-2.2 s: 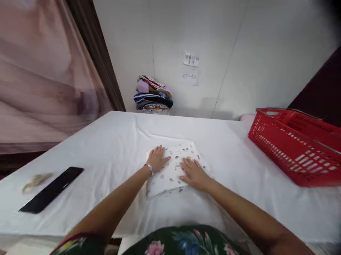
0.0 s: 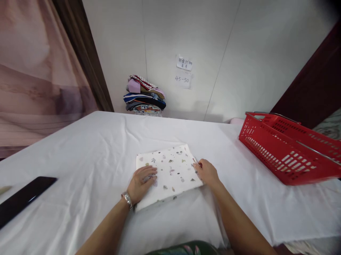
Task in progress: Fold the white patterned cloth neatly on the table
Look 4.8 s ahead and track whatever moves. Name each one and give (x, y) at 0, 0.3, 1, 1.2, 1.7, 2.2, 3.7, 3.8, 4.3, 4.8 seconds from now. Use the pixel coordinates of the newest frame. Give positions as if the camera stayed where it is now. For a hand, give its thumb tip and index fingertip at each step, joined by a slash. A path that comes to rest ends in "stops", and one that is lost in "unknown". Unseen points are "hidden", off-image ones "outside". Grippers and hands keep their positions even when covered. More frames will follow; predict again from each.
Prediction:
right hand: (196, 164)/(199, 167) (198, 164)/(199, 167) (194, 158)/(195, 162) (194, 157)/(195, 162) (193, 154)/(194, 159) (191, 151)/(192, 154) (201, 167)/(201, 167) (201, 167)/(200, 167) (200, 167)/(200, 165) (197, 164)/(199, 166)

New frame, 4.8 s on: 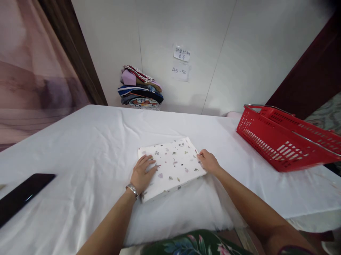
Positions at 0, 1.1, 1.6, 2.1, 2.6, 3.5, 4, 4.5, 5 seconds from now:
left hand: (156, 167)/(156, 162) (174, 189)/(173, 170) (175, 191)/(173, 172) (164, 161)/(159, 151) unknown
right hand: (199, 155)/(200, 157) (167, 181)/(165, 163) (185, 161)/(187, 150) (166, 166)/(167, 150) (176, 149)/(176, 140) (186, 158)/(187, 148) (178, 176)/(177, 162) (197, 161)/(195, 152) (194, 154)/(196, 151)

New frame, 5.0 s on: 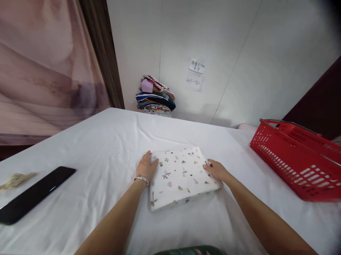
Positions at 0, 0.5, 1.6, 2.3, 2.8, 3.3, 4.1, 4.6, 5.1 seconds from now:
white patterned cloth: (181, 176) (181, 176) (181, 177) (181, 177) (181, 175) (178, 125) (178, 157) stops
left hand: (156, 159)/(150, 151) (155, 159)/(149, 152) (157, 154)/(149, 150) (161, 152)/(155, 155) (162, 150)/(157, 152) (158, 111)/(152, 105) (159, 182)/(161, 175) (165, 163)/(163, 154) (165, 163)/(163, 155)
right hand: (204, 166)/(206, 163) (202, 164)/(206, 166) (201, 155)/(201, 155) (195, 146)/(197, 141) (198, 149)/(195, 143) (209, 118)/(208, 114) (209, 172)/(201, 170) (205, 154)/(203, 155) (197, 151)/(199, 153)

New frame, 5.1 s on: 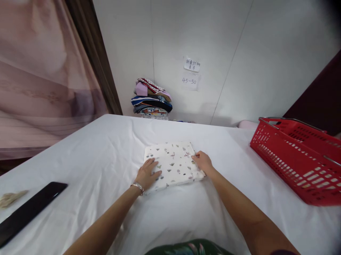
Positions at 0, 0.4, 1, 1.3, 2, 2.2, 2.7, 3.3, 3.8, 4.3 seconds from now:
left hand: (159, 171)/(158, 163) (159, 171)/(158, 162) (159, 171)/(158, 162) (159, 171)/(158, 163) (158, 166)/(157, 157) (169, 162)/(166, 151) (169, 164)/(170, 153) (169, 155)/(163, 147) stops
right hand: (193, 157)/(196, 158) (194, 156)/(195, 156) (194, 153)/(195, 154) (193, 152)/(194, 154) (194, 152)/(195, 155) (195, 152)/(196, 154) (160, 159)/(162, 152) (179, 152)/(187, 146) (178, 149)/(184, 141) (183, 154)/(187, 147)

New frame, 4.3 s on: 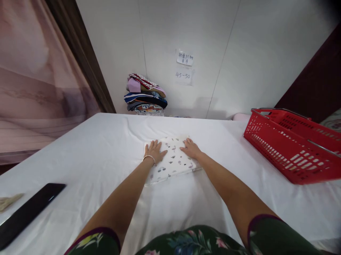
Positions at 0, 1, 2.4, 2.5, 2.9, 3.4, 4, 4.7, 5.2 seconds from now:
white patterned cloth: (172, 158) (171, 158) (175, 177) (175, 177) (174, 175) (174, 176) (175, 174) (175, 176) (174, 178)
left hand: (167, 150)/(160, 142) (145, 185)/(160, 170) (151, 153)/(152, 158) (152, 153)/(152, 158) (154, 151)/(150, 156) (161, 157)/(154, 147) (160, 181)/(158, 168) (156, 193)/(155, 182) (152, 177)/(145, 171)
right hand: (181, 148)/(184, 141) (203, 166)/(191, 161) (198, 151)/(193, 146) (195, 150)/(192, 146) (194, 148)/(194, 143) (185, 160)/(185, 148) (201, 184)/(199, 171) (207, 191)/(202, 179) (189, 162)/(187, 153)

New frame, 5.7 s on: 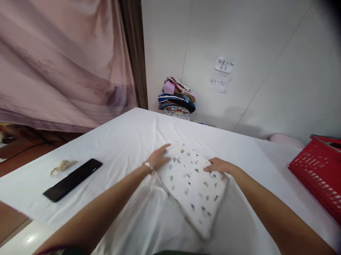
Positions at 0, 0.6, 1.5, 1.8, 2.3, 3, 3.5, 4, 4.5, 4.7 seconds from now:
white patterned cloth: (192, 181) (191, 171) (195, 180) stops
left hand: (168, 159)/(169, 145) (165, 164)/(164, 167) (174, 186)/(167, 179) (174, 185)/(168, 178) (176, 185)/(170, 189) (174, 181)/(173, 183) (184, 182)/(179, 175) (168, 178)/(169, 181) (171, 157)/(172, 158) (172, 154)/(171, 155)
right hand: (205, 170)/(205, 166) (206, 165)/(208, 167) (215, 181)/(213, 183) (216, 184)/(216, 189) (217, 183)/(215, 188) (215, 184)/(217, 177) unknown

